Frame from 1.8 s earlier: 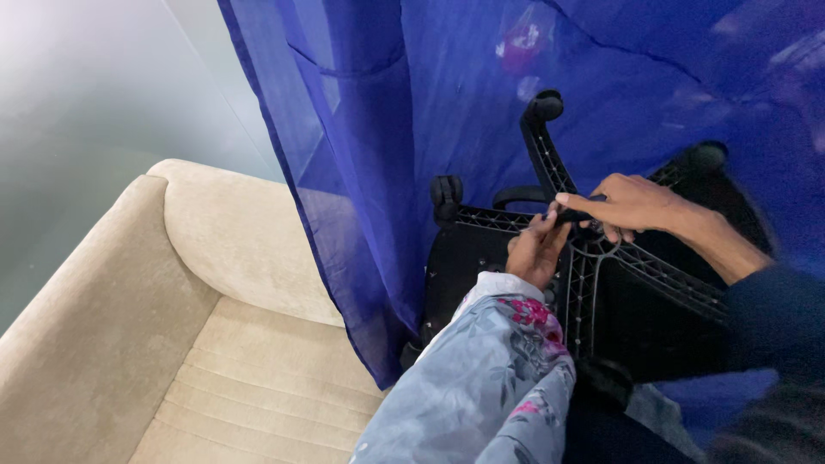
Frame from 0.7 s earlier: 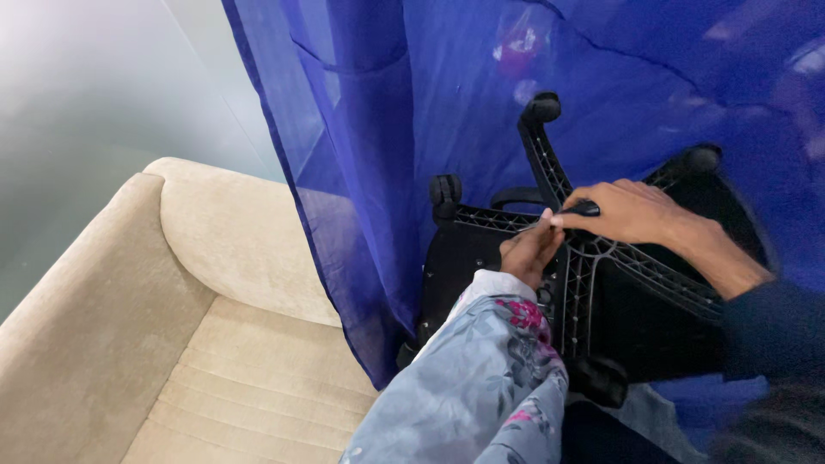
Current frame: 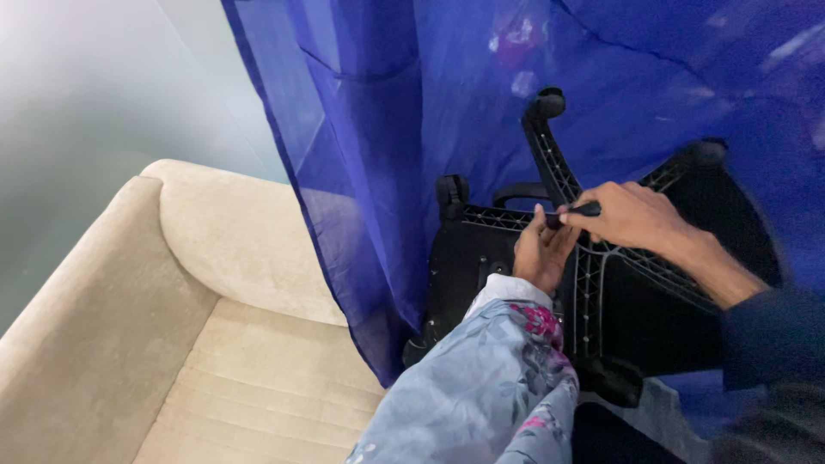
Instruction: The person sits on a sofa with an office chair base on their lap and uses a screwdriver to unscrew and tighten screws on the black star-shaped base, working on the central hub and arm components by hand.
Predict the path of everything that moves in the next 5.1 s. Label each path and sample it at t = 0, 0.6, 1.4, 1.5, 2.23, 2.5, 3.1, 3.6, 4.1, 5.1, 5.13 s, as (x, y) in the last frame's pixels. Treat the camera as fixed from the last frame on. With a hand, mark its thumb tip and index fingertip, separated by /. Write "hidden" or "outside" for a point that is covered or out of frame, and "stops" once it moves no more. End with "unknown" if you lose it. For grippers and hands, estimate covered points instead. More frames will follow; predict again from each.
left hand: (543, 211)/(559, 218) (547, 212)/(549, 205) (536, 202)/(547, 204) (545, 208)/(548, 201) (539, 203)/(544, 212) (541, 207)/(545, 206) (540, 203)/(549, 217) (539, 204)/(553, 214) (534, 204)/(549, 211) (534, 208)/(542, 205) (536, 208)/(541, 206)
right hand: (569, 222)/(578, 214) (579, 199)/(597, 220) (575, 210)/(575, 208) (576, 197)/(589, 213) (573, 219)/(569, 195) (578, 201)/(598, 216) (566, 232)/(558, 202) (576, 220)/(571, 195) (574, 221)/(576, 199) (569, 197)/(586, 208) (570, 198)/(588, 209)

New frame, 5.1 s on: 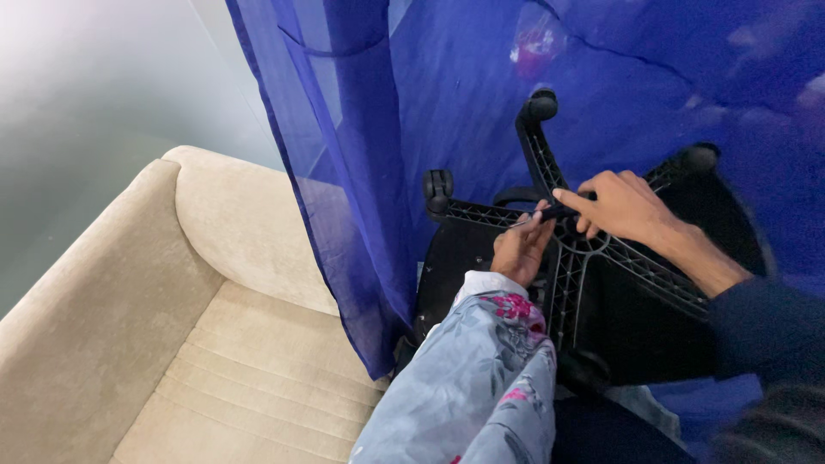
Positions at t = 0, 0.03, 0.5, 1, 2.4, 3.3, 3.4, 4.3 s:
black-handled screwdriver: (557, 211) (556, 211) (562, 209) (565, 207) (562, 208) (582, 178) (576, 179) (553, 170)
left hand: (529, 209)/(538, 206) (531, 209)/(537, 208) (539, 209)/(544, 207) (535, 205)/(548, 212) (531, 206)/(544, 217) (519, 221)/(519, 214) (529, 221)/(524, 207) (559, 194)/(541, 194)
right hand: (560, 198)/(579, 210) (561, 198)/(580, 212) (567, 197)/(591, 216) (564, 205)/(577, 202) (559, 226)/(561, 190) (582, 172)/(594, 170) (572, 178)/(583, 178) (539, 172)/(539, 149)

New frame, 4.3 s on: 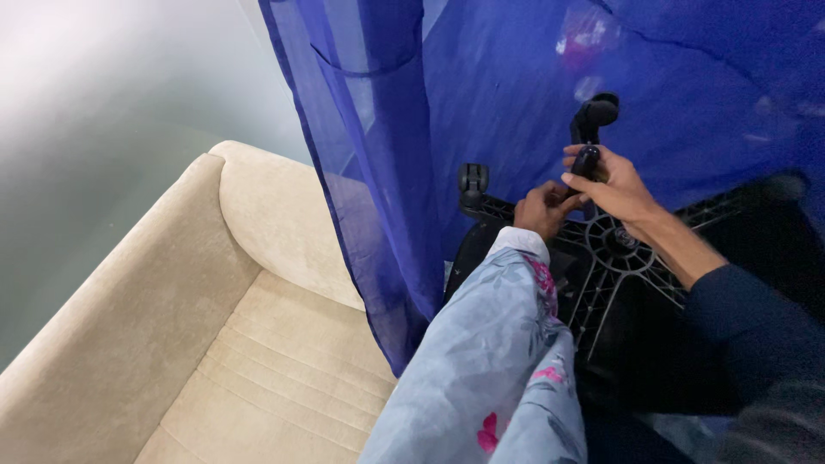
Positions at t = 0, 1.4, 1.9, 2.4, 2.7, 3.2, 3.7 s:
black-handled screwdriver: (580, 173) (592, 180) (601, 181) (605, 181) (596, 181) (598, 181) (604, 182)
right hand: (565, 175)/(566, 151) (580, 185)/(594, 173) (584, 186)/(594, 184) (586, 179)/(597, 178) (582, 190)/(589, 179) (584, 194)/(599, 192) (582, 189)/(593, 188)

